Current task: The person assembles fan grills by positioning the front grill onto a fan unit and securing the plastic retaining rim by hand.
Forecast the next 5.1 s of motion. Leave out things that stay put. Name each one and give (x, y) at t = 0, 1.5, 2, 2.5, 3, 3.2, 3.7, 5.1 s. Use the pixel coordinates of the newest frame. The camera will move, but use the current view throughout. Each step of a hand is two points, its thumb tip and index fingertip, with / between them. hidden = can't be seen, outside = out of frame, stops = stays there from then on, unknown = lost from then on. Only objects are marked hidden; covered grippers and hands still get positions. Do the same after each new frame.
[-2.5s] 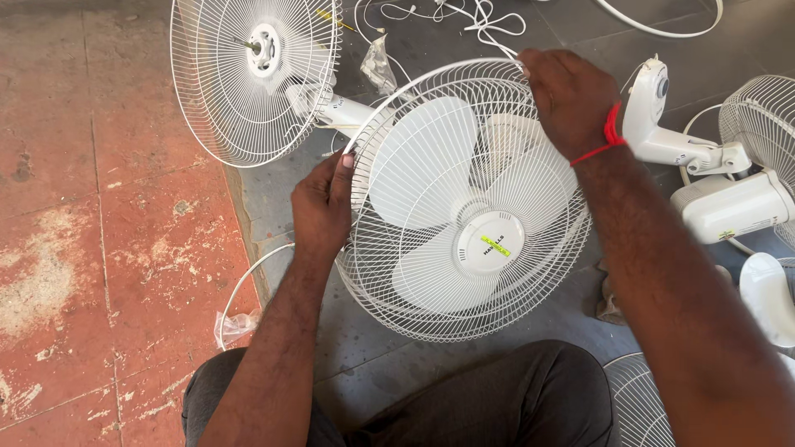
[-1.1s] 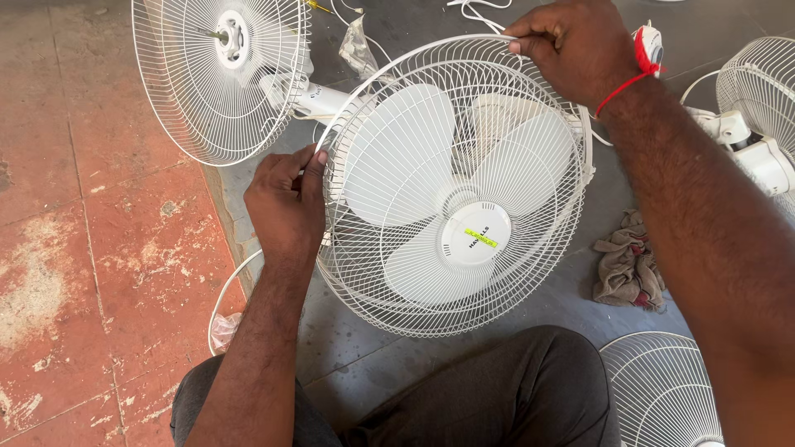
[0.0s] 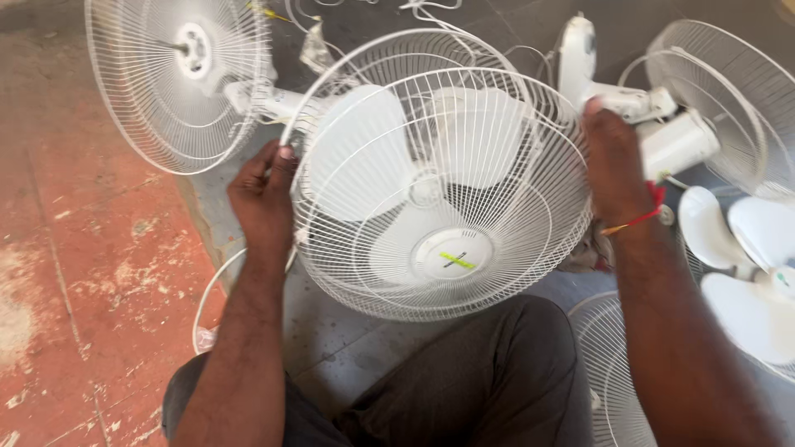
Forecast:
white wire front grill with logo cap: (442, 205) (662, 380) stops
white plastic retaining rim: (416, 168) (399, 157) (398, 156) (391, 157) (408, 156) (406, 159) (406, 159) (395, 169)
left hand: (288, 153)/(288, 140) (283, 152)/(285, 141) (281, 159)/(282, 146) (280, 157)/(283, 146) (288, 162)/(289, 151) (287, 161)/(288, 151) (288, 163)/(288, 152) (371, 282)/(372, 275)
right hand: (589, 105)/(574, 136) (724, 392)/(761, 412) (541, 134)/(522, 132) (513, 152)/(523, 148) (535, 136)/(540, 118) (532, 144)/(533, 128) (536, 139)/(536, 128) (491, 203)/(486, 200)

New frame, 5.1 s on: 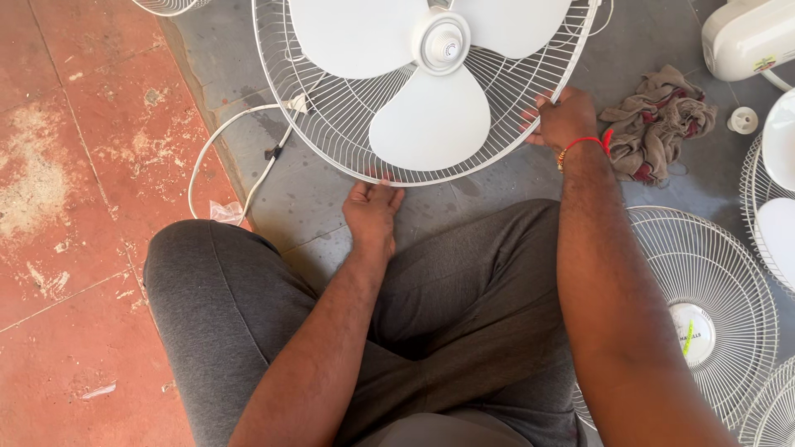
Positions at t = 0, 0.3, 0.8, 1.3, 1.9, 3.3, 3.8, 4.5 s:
white plastic retaining rim: (425, 43) (424, 46) (418, 49) (421, 48) (420, 44) (438, 26) (426, 8) (404, 3)
left hand: (384, 179)/(387, 172) (391, 182)/(393, 175) (419, 183)/(425, 179) (441, 184)/(444, 178) (440, 185)/(441, 182) (270, 19)/(261, 10) outside outside
right hand: (538, 100)/(534, 96) (533, 108)/(529, 105) (518, 135)/(524, 123) (507, 147)/(508, 129) (510, 150)/(517, 124) (567, 81)/(571, 82) outside outside

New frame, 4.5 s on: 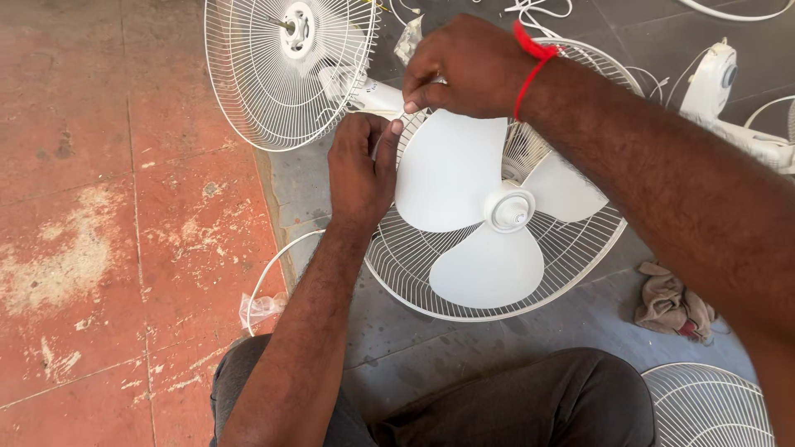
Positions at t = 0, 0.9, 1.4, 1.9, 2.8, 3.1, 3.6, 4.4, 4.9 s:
left hand: (397, 127)/(383, 140) (393, 133)/(383, 138) (369, 181)/(366, 169) (372, 163)/(365, 166) (381, 148)/(365, 160) (377, 148)/(364, 159) (375, 146)/(362, 156) stops
right hand: (411, 108)/(417, 99) (410, 120)/(414, 101) (410, 117)/(414, 98) (410, 115)/(415, 99) (550, 63)/(567, 55) (549, 68)/(566, 45) (610, 89)/(618, 79) (631, 200)/(628, 183) (617, 201)/(624, 193)

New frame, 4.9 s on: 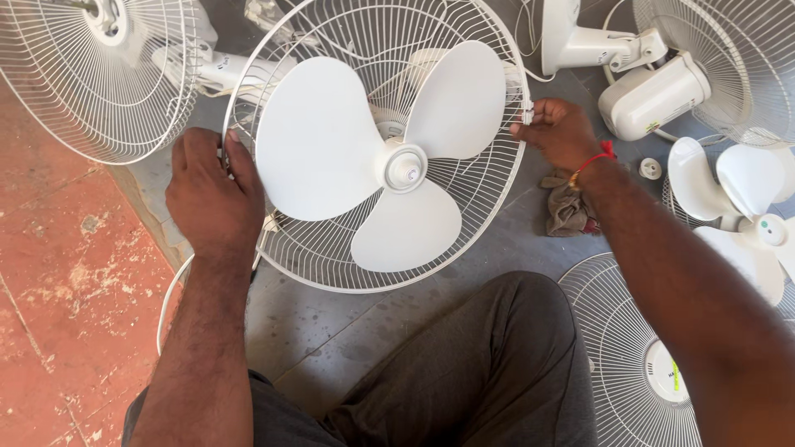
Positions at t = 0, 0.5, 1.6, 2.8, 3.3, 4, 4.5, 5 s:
white wire front grill with logo cap: hidden (784, 363) (784, 363) outside outside (481, 173) (473, 147) (480, 144)
white plastic retaining rim: (375, 140) (374, 142) (376, 145) (382, 139) (386, 132) (429, 133) (420, 131) (418, 131)
left hand: (232, 136)/(220, 151) (230, 134)/(220, 152) (238, 158)/(234, 143) (237, 176)/(237, 154) (245, 148)/(226, 122) (294, 145)/(261, 104) (311, 143)/(271, 117) (302, 141)/(268, 115)
right hand: (512, 129)/(517, 119) (514, 163)/(515, 159) (487, 208)/(491, 207) (711, 435)/(723, 425) outside (572, 134)/(543, 127) (544, 134)/(521, 157) (544, 135)/(526, 143)

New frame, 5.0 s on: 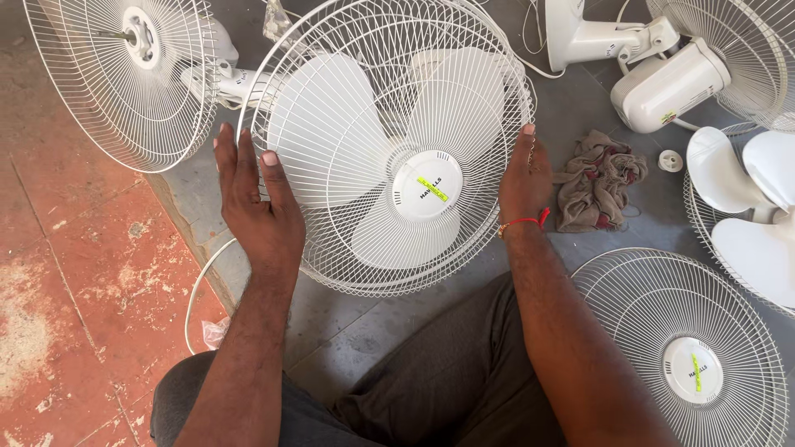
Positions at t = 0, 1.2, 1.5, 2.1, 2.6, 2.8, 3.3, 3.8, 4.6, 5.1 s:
white wire front grill with logo cap: (397, 151) (394, 159) (394, 151) (390, 142) (380, 143) (378, 149) (377, 161) (377, 153) stops
white plastic retaining rim: (381, 137) (386, 135) (386, 135) (386, 135) (372, 127) (371, 134) (370, 143) stops
left hand: (269, 155)/(246, 132) (304, 177)/(248, 130) (294, 171)/(247, 126) (267, 157)/(231, 115) (249, 146)/(208, 119) (229, 151)/(209, 122) (216, 159)/(212, 136) (219, 149)/(197, 112) (221, 148)/(202, 114) (223, 143)/(208, 112)
right hand: (529, 128)/(518, 136) (505, 141)/(516, 145) (503, 143)/(516, 147) (506, 142)/(515, 140) (486, 135)/(503, 130) (487, 134)/(499, 128) (491, 134)/(494, 134) (496, 134)/(502, 129) (489, 135)/(503, 127) (477, 135)/(498, 127)

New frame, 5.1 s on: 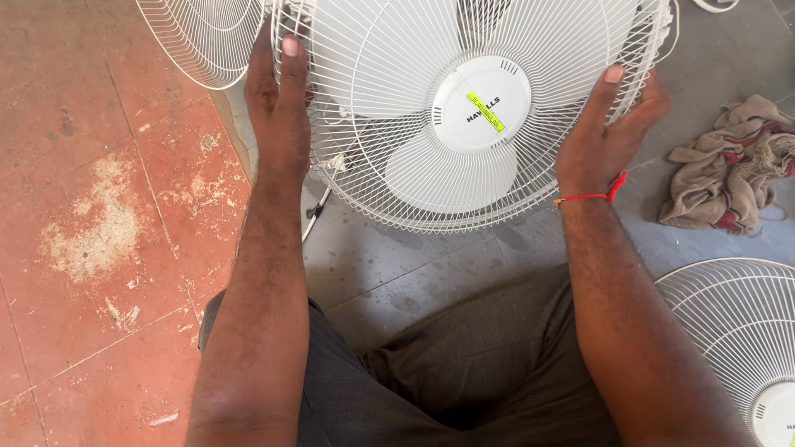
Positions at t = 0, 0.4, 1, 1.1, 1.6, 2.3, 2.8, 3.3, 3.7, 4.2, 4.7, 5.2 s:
white wire front grill with logo cap: (470, 87) (479, 82) (475, 71) (475, 64) (464, 58) (466, 59) (462, 72) (470, 65) (467, 57) (469, 56) (482, 57) (482, 44)
white plastic retaining rim: (462, 72) (470, 71) (474, 52) (474, 46) (465, 37) stops
left hand: (293, 49)/(284, 11) (299, 42)/(284, 5) (284, 35)/(307, 20) (288, 37)/(289, 14) (295, 36)/outside (319, 52)/outside (351, 72)/(272, 2) (369, 85)/outside (354, 82)/(265, 4) (325, 64)/(271, 14) (352, 55)/outside (334, 20)/outside
right hand: (611, 77)/(642, 69) (628, 73)/(636, 70) (609, 75)/(641, 67) (619, 74)/(641, 68) (627, 74)/(635, 83) (633, 83)/(631, 88) (631, 69)/(636, 69) (643, 63)/(657, 50) (666, 54)/(671, 19) (630, 60)/(657, 53) (632, 64)/(651, 68) (630, 65)/(651, 66)

